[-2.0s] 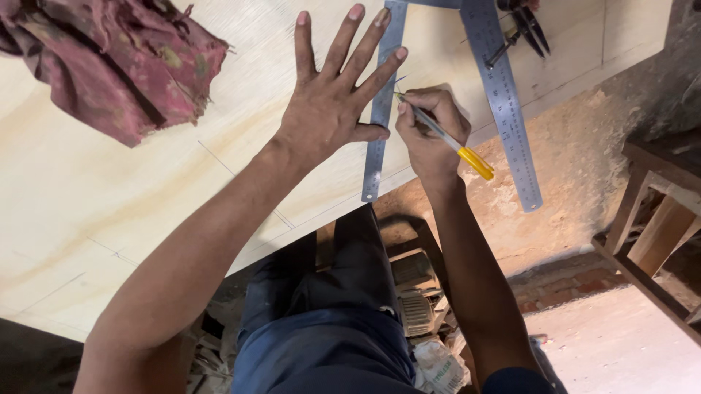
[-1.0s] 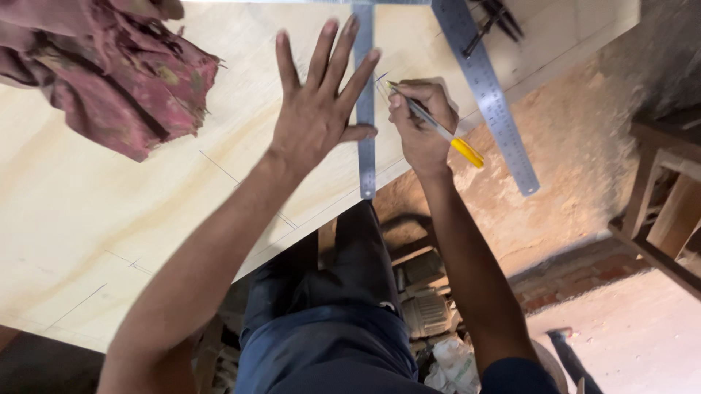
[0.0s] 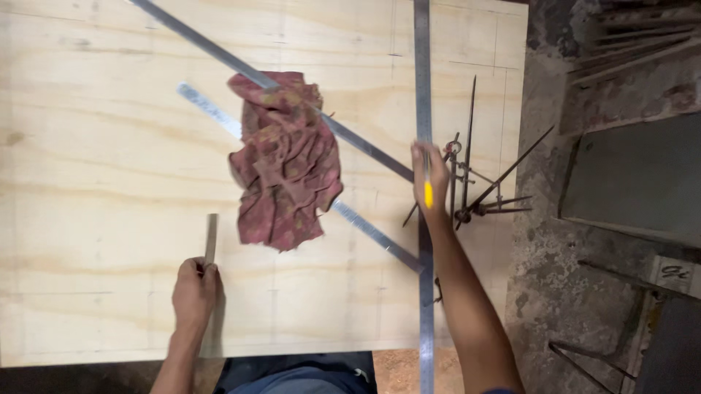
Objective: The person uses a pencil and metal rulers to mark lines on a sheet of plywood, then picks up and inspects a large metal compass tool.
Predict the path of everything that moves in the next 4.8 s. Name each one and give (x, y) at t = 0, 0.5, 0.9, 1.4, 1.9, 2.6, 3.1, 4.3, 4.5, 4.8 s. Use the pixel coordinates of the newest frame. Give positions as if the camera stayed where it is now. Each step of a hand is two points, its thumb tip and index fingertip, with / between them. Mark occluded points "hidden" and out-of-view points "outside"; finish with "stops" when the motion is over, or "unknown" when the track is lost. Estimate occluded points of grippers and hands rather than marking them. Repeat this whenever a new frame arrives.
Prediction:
pen with yellow cap: (427, 182) (520, 114) (513, 167) (474, 234) (387, 136) (463, 95) (432, 71) stops
short steel ruler: (210, 250) (359, 99) (339, 114) (361, 72) (361, 58) (381, 69) stops
long wide steel ruler: (423, 142) (423, 142) (423, 142) (423, 142) (380, 113) (436, 106) stops
large metal compass: (482, 175) (482, 175) (482, 175) (482, 175) (482, 175) (476, 188) (479, 201) stops
left hand: (213, 265)/(204, 261) (345, 82)/(341, 93) (329, 97)/(329, 106) (370, 117)/(359, 62) (376, 97)/(364, 51) (388, 78)/(372, 37) stops
right hand: (419, 155)/(421, 148) (518, 102)/(522, 105) (513, 144)/(531, 131) (459, 203)/(467, 183) (373, 128)/(369, 109) (435, 77)/(426, 70) (401, 68)/(403, 67) stops

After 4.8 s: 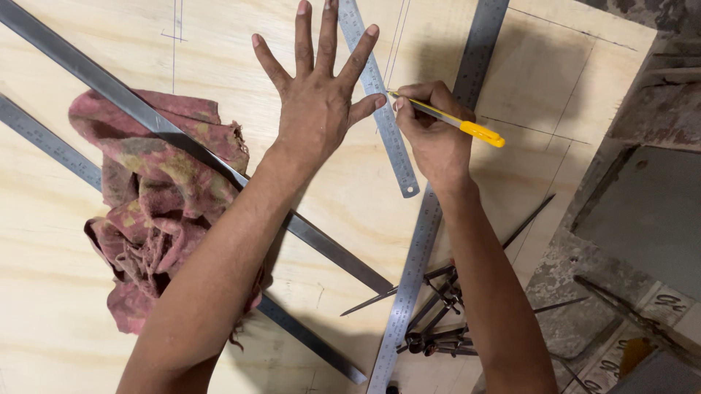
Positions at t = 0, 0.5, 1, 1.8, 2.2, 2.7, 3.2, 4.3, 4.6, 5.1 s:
pen with yellow cap: (448, 118) (449, 113) (450, 115) (278, 221) (242, 159) (244, 103) (243, 105) (235, 105) (259, 111) outside
short steel ruler: (373, 88) (374, 85) (374, 87) (128, 124) (128, 57) (171, 51) (173, 51) (175, 50) (119, 23) outside
left hand: (387, 100)/(372, 34) (386, 103)/(374, 32) (385, 103)/(373, 31) (178, 187)/(154, 116) (137, 94)/(153, 6) (162, 85)/(215, 18) (163, 93)/(220, 22) (161, 93)/(221, 26) (130, 72)/outside outside
right hand: (399, 99)/(405, 98) (402, 100)/(405, 89) (400, 100)/(402, 93) (254, 184)/(253, 168) (215, 115)/(223, 105) (210, 54)/(213, 53) (213, 58)/(216, 58) (207, 56)/(213, 52) (239, 64)/(242, 62) outside

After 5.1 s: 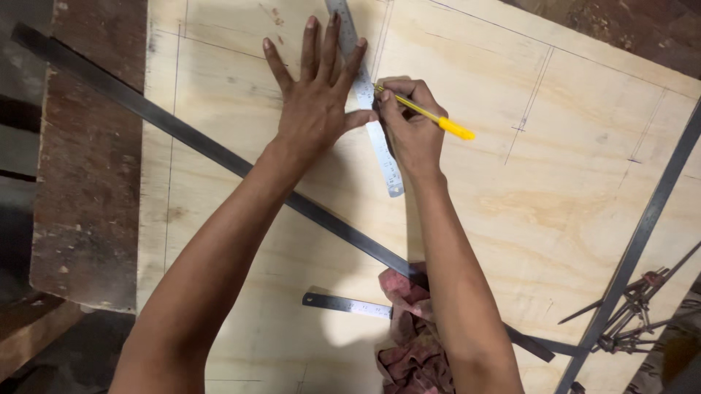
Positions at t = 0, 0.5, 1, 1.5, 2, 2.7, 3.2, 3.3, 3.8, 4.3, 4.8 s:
pen with yellow cap: (426, 113) (429, 113) (430, 114) (428, 118) (432, 110) (417, 125) (339, 171) (336, 163) (202, 136) (204, 134) (223, 121)
short steel ruler: (365, 96) (364, 93) (366, 95) (364, 91) (365, 93) (345, 104) (301, 72) (302, 62) (230, 62) (213, 51) (211, 54)
left hand: (377, 116)/(358, 32) (381, 125)/(350, 36) (382, 126)/(353, 36) (383, 129)/(362, 38) (383, 130)/(361, 38) (164, 289)/(131, 269) (167, 313)/(176, 323) (178, 318)/(189, 333) (208, 109)/(216, 47) (166, 94)/(239, 26) (176, 89)/(245, 15)
right hand: (386, 98)/(389, 95) (385, 95)/(389, 95) (384, 95)/(388, 95) (385, 98)/(387, 97) (385, 95)/(387, 87) (392, 96)/(386, 83) (330, 153)/(345, 127) (329, 147)/(344, 129) (211, 116)/(234, 90) (188, 93)/(207, 77) (185, 83)/(195, 80)

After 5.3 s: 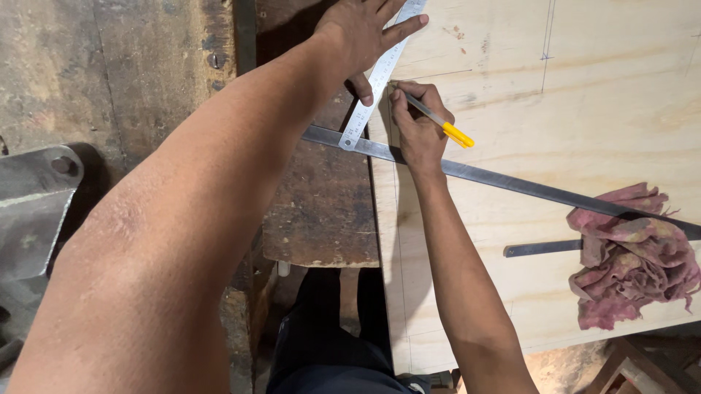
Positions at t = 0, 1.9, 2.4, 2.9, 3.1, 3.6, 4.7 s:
pen with yellow cap: (434, 117) (433, 113) (431, 116) (470, 121) (497, 236) (576, 369) outside
short steel ruler: (383, 63) (384, 67) (417, 72) (450, 78) (463, 80) (502, 258) (526, 265)
right hand: (398, 92)/(401, 88) (401, 86)/(403, 81) (398, 91)/(399, 86) (437, 100)/(435, 89) (497, 194)/(492, 180) (583, 340)/(585, 330) outside

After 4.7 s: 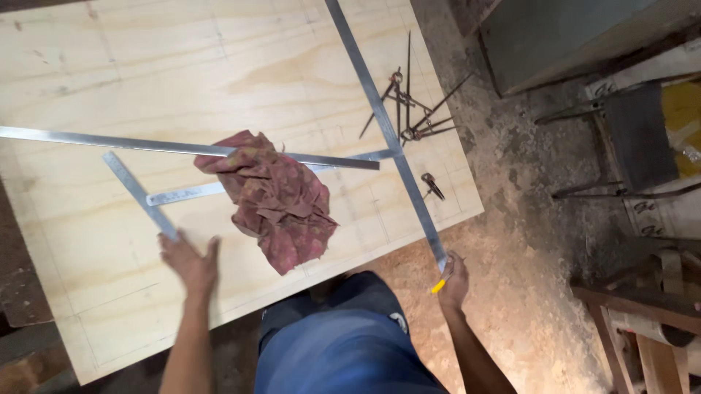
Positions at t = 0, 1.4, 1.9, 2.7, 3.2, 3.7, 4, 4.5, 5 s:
pen with yellow cap: (444, 280) (503, 57) outside outside (324, 33) outside (411, 38) (417, 40) outside
short steel ruler: (141, 197) (209, 137) (237, 94) (236, 64) stops
long wide steel ruler: (377, 107) (311, 62) (239, 26) outside outside stops
medium steel ruler: (272, 176) (292, 152) (318, 107) (281, 45) (292, 10) (297, 28) stops
long narrow metal straightedge: (186, 149) (231, 144) (222, 112) (227, 116) (236, 94) (217, 105) stops
maroon rag: (274, 200) (283, 171) (314, 99) (295, 49) (281, 6) outside stops
large metal compass: (419, 106) (419, 106) (423, 105) (420, 99) (417, 84) (408, 83) (405, 86) (404, 95) (380, 49)
small metal compass: (432, 130) (432, 130) (439, 121) (430, 116) (430, 116) (430, 116) (434, 116) (409, 123) (407, 123)
left hand: (215, 240)/(174, 231) (297, 188)/(272, 190) (327, 106)/(299, 118) (312, 80)/(292, 107) (317, 61)/(300, 71) (425, 78)/(417, 108) (428, 113)/(427, 139) (403, 121)/(402, 144) (400, 121)/(395, 144)
right hand: (444, 255)/(447, 248) (476, 54)/(476, 48) outside outside (323, 38)/(301, 19) (370, 6)/outside (401, 45)/(388, 45) (407, 45)/(398, 48) outside

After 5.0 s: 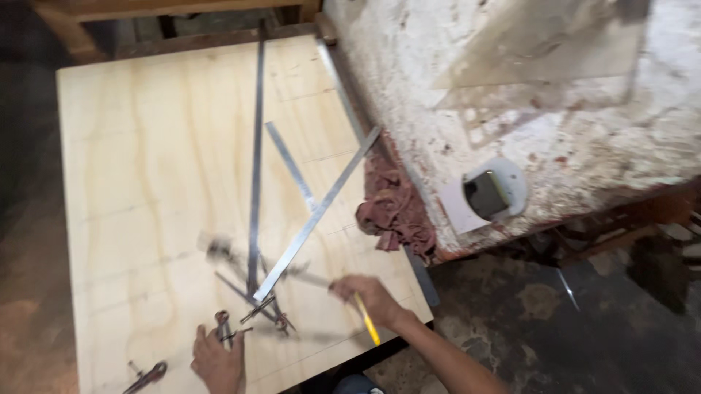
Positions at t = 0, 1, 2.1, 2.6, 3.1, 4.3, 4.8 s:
pen with yellow cap: (366, 317) (441, 151) (266, 350) outside outside hidden (311, 360)
large metal compass: (268, 268) (459, 33) (135, 310) (66, 371) (110, 345) (200, 328) (204, 327)
left hand: (242, 331)/(214, 325) (245, 331)/(214, 317) (104, 317)/(153, 326) (28, 393)/(85, 389) (81, 360)/(122, 372) (174, 334)/(205, 345) (185, 334)/(216, 349)
right hand: (344, 290)/(343, 293) (449, 108)/(450, 96) (223, 326)/(211, 310) outside/(127, 383) outside/(152, 375) (276, 359)/(257, 325) (285, 368)/(267, 325)

